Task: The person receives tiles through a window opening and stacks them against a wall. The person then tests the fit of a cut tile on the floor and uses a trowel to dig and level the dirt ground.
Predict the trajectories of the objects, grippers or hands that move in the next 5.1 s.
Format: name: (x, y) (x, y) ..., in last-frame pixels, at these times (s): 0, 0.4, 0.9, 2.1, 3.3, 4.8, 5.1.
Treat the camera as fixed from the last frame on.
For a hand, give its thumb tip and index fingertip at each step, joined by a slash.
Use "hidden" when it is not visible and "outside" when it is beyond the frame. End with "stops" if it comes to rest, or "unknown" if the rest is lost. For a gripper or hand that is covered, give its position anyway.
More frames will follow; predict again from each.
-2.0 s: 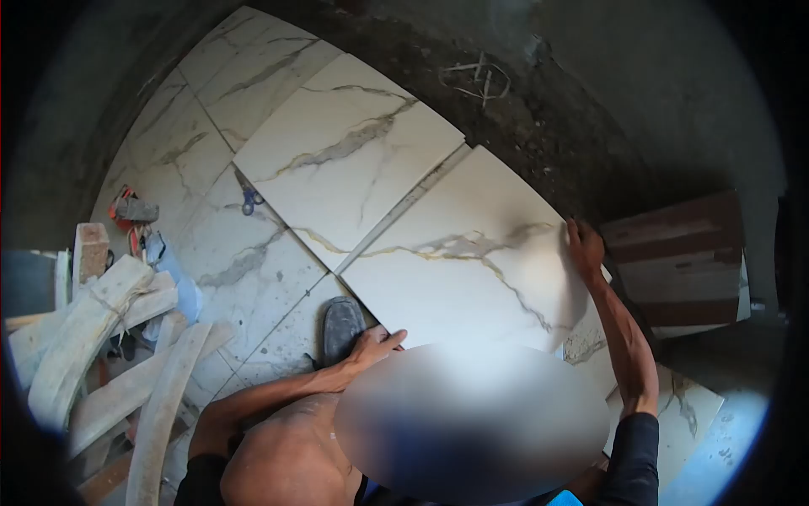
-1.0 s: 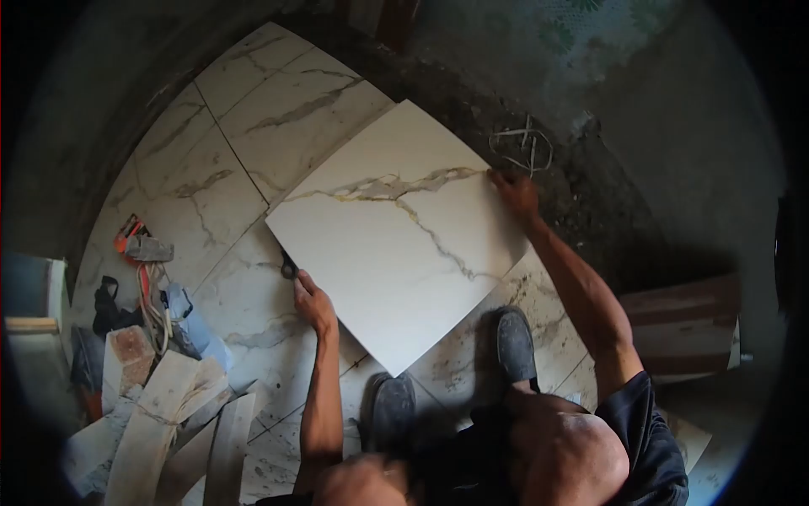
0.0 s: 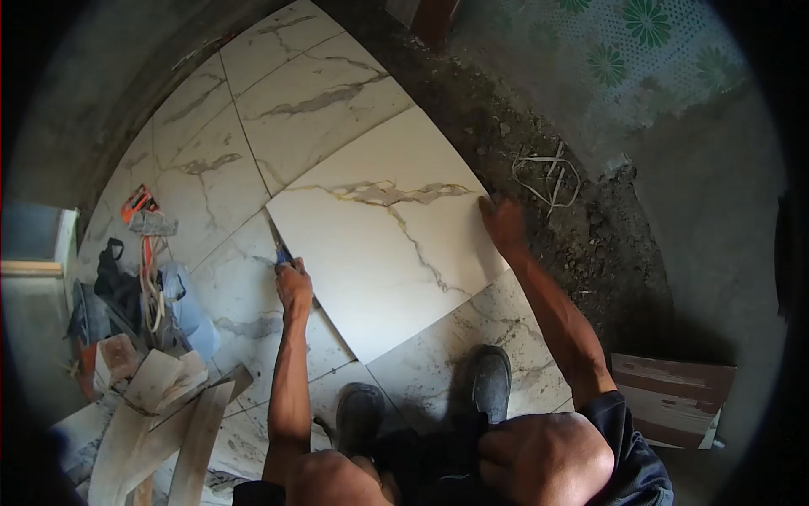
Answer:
stack of large white marble-pattern tiles: (389, 231) (381, 232) (384, 230) (474, 393) hidden hidden hidden
left hand: (295, 256)/(295, 269) (308, 267)/(303, 278) (332, 302)/(329, 311) (222, 415)/(235, 423) unknown
right hand: (481, 199)/(493, 199) (480, 196)/(495, 202) (473, 197)/(498, 211) (640, 296)/(639, 326) unknown

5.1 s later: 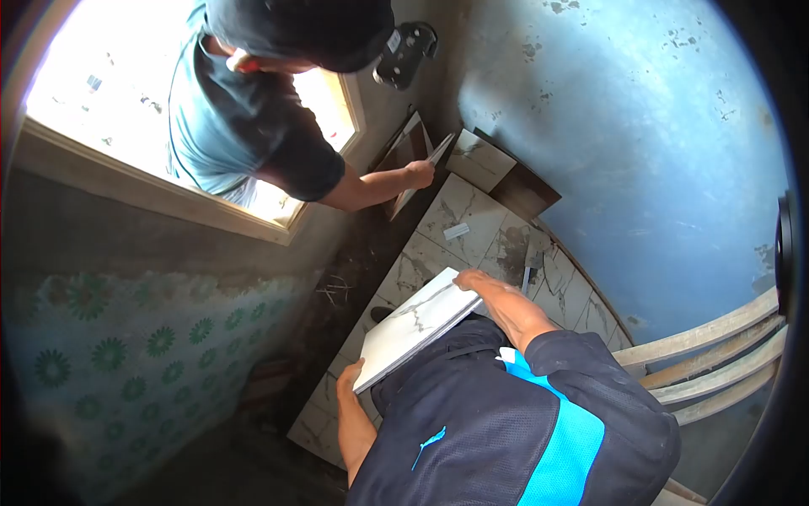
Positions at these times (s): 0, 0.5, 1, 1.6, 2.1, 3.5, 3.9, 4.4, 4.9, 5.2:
stack of large white marble-pattern tiles: (415, 325) (416, 327) (414, 328) (412, 328) (422, 322) (398, 311) (357, 295) (305, 246) (262, 164) (239, 141)
left hand: (365, 357)/(366, 367) (366, 357)/(368, 367) (363, 360)/(365, 371) (364, 362)/(364, 369) (374, 362)/(373, 369) (345, 327)/(342, 337) (312, 300)/(312, 315) (251, 235)/(258, 239) (207, 156)/(216, 162) (187, 140)/(196, 149)
right hand: (453, 281)/(462, 280) (460, 284)/(461, 283) (458, 281)/(457, 279) (449, 279)/(456, 275) (455, 272)/(463, 269) (462, 280)/(473, 283) (468, 278)/(475, 293) (429, 250)/(427, 266) (375, 189)/(376, 210) (346, 158)/(350, 181)

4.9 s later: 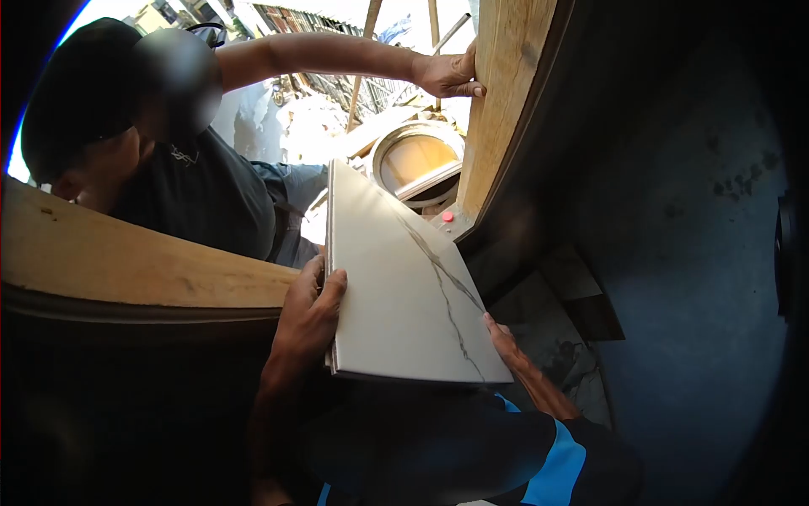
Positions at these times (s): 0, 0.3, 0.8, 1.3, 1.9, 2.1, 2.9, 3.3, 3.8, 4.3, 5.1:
stack of large white marble-pattern tiles: (402, 288) (390, 271) (396, 243) (409, 224) (419, 223) (415, 214) (394, 203) (403, 173) (393, 162) stops
left hand: (341, 270)/(346, 266) (312, 223)/(320, 229) (282, 220)/(291, 237) (281, 197)/(288, 214) (280, 190)/(285, 205) (267, 184)/(272, 197) (273, 208)/(273, 219) (294, 199)/(286, 207) (350, 275)/(332, 240) (179, 456)/(150, 497) (154, 381)/(116, 405)
right hand: (487, 315)/(476, 328) (474, 274)/(464, 292) (459, 252)/(457, 270) (451, 229)/(454, 249) (379, 225)/(388, 247) (363, 221)/(373, 242) (416, 164)/(431, 180) (413, 151)/(422, 159) (419, 205)/(420, 215) (442, 308)/(452, 309) (485, 333)/(489, 333)

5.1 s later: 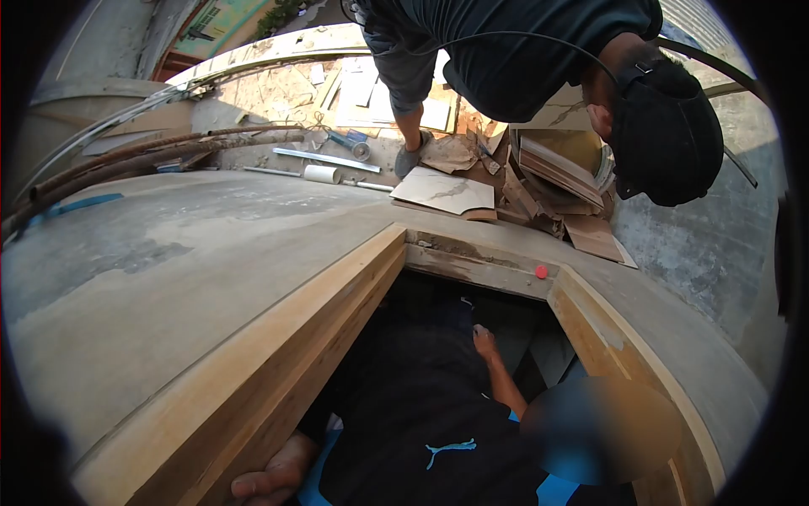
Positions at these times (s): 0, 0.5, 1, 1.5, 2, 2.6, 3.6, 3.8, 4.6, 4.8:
left hand: (209, 439)/outside (233, 453)/outside (264, 495)/outside (227, 459)/(223, 498) (332, 478)/outside (381, 416)/(375, 408) (511, 312)/(519, 303) (527, 295)/(543, 288) stops
right hand: (471, 329)/(471, 328) (480, 329)/(478, 331) (456, 391)/(454, 389) (422, 412)/(421, 411) (445, 435)/(440, 434) (506, 439)/(502, 438) (532, 391)/(533, 391) (558, 373)/(565, 371) (565, 360)/(571, 360) (566, 360)/(570, 361)

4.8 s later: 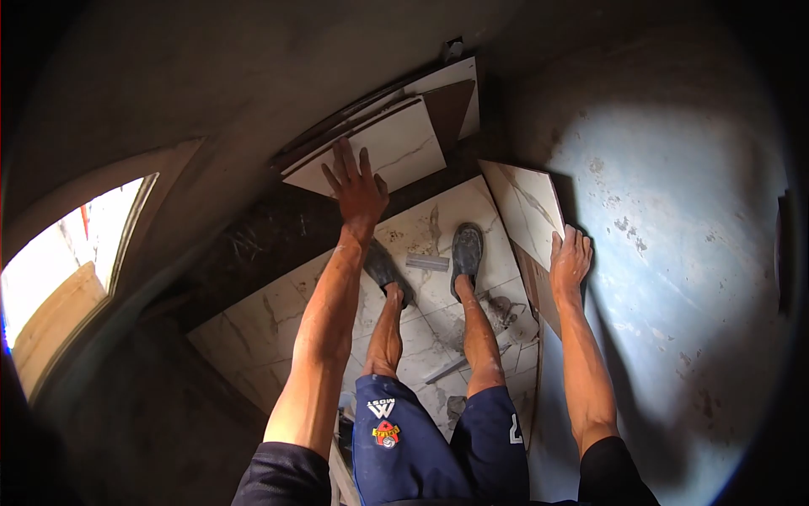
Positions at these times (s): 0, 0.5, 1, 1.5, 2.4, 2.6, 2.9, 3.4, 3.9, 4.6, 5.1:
bunch of cut marble-pattern tiles: (375, 151) (373, 152) (374, 162) (394, 219) (304, 390) (294, 412) (304, 428) (319, 430) (291, 440) (299, 469) (291, 479)
cut marble-pattern tile piece: (523, 210) (525, 210) (522, 210) (506, 210) (554, 280) (526, 295) (343, 347) (214, 366) (172, 368) (219, 424) (246, 431)
left hand: (375, 176)/(363, 148) (358, 173)/(346, 143) (367, 175)/(344, 154) (381, 232)/(380, 230) (291, 447)/(291, 445) (282, 461)/(281, 453) (297, 465)/(295, 460) (314, 461)/(317, 457) (278, 461)/(280, 458) (295, 484)/(298, 483) (290, 492)/(291, 490)
right hand: (558, 234)/(568, 230) (557, 233)/(566, 231) (553, 236)/(562, 237) (523, 246)/(531, 244) (568, 372)/(589, 348) (518, 406)/(528, 378) (325, 410)/(326, 386) (182, 372)/(178, 362) (166, 395)/(164, 391) (216, 446)/(212, 440) (236, 449)/(232, 445)

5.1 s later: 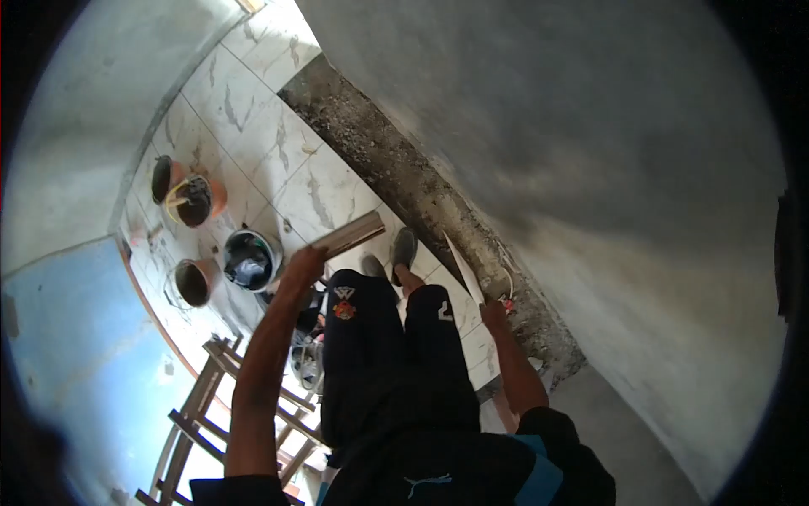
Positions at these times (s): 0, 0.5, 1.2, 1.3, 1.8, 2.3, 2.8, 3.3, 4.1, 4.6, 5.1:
bunch of cut marble-pattern tiles: (339, 240) (401, 175) (421, 170) (422, 171) (426, 163) (424, 153) (423, 151) (423, 151) (423, 151) hidden hidden
cut marble-pattern tile piece: (465, 272) (447, 239) (423, 205) (421, 199) (406, 172) (409, 159) (408, 154) (406, 157) (416, 220) hidden hidden
left hand: (319, 262)/(322, 258) (398, 172)/(399, 171) (426, 162)/(428, 163) (424, 163)/(426, 164) (433, 157)/(435, 157) (435, 155)/(436, 154) (420, 163)/(426, 153) (287, 297)/(286, 295) (485, 411)/(483, 407) (475, 455)/(477, 450) (455, 478)/(458, 473)
right hand: (479, 305)/(487, 305) (461, 267)/(469, 271) (433, 211)/(433, 208) (430, 204)/(429, 201) (420, 187)/(422, 185) (419, 171)/(426, 163) (428, 159)/(433, 152) (434, 175)/(441, 174) (415, 200)/(418, 198) (351, 427)/(352, 421) (365, 445)/(364, 436)

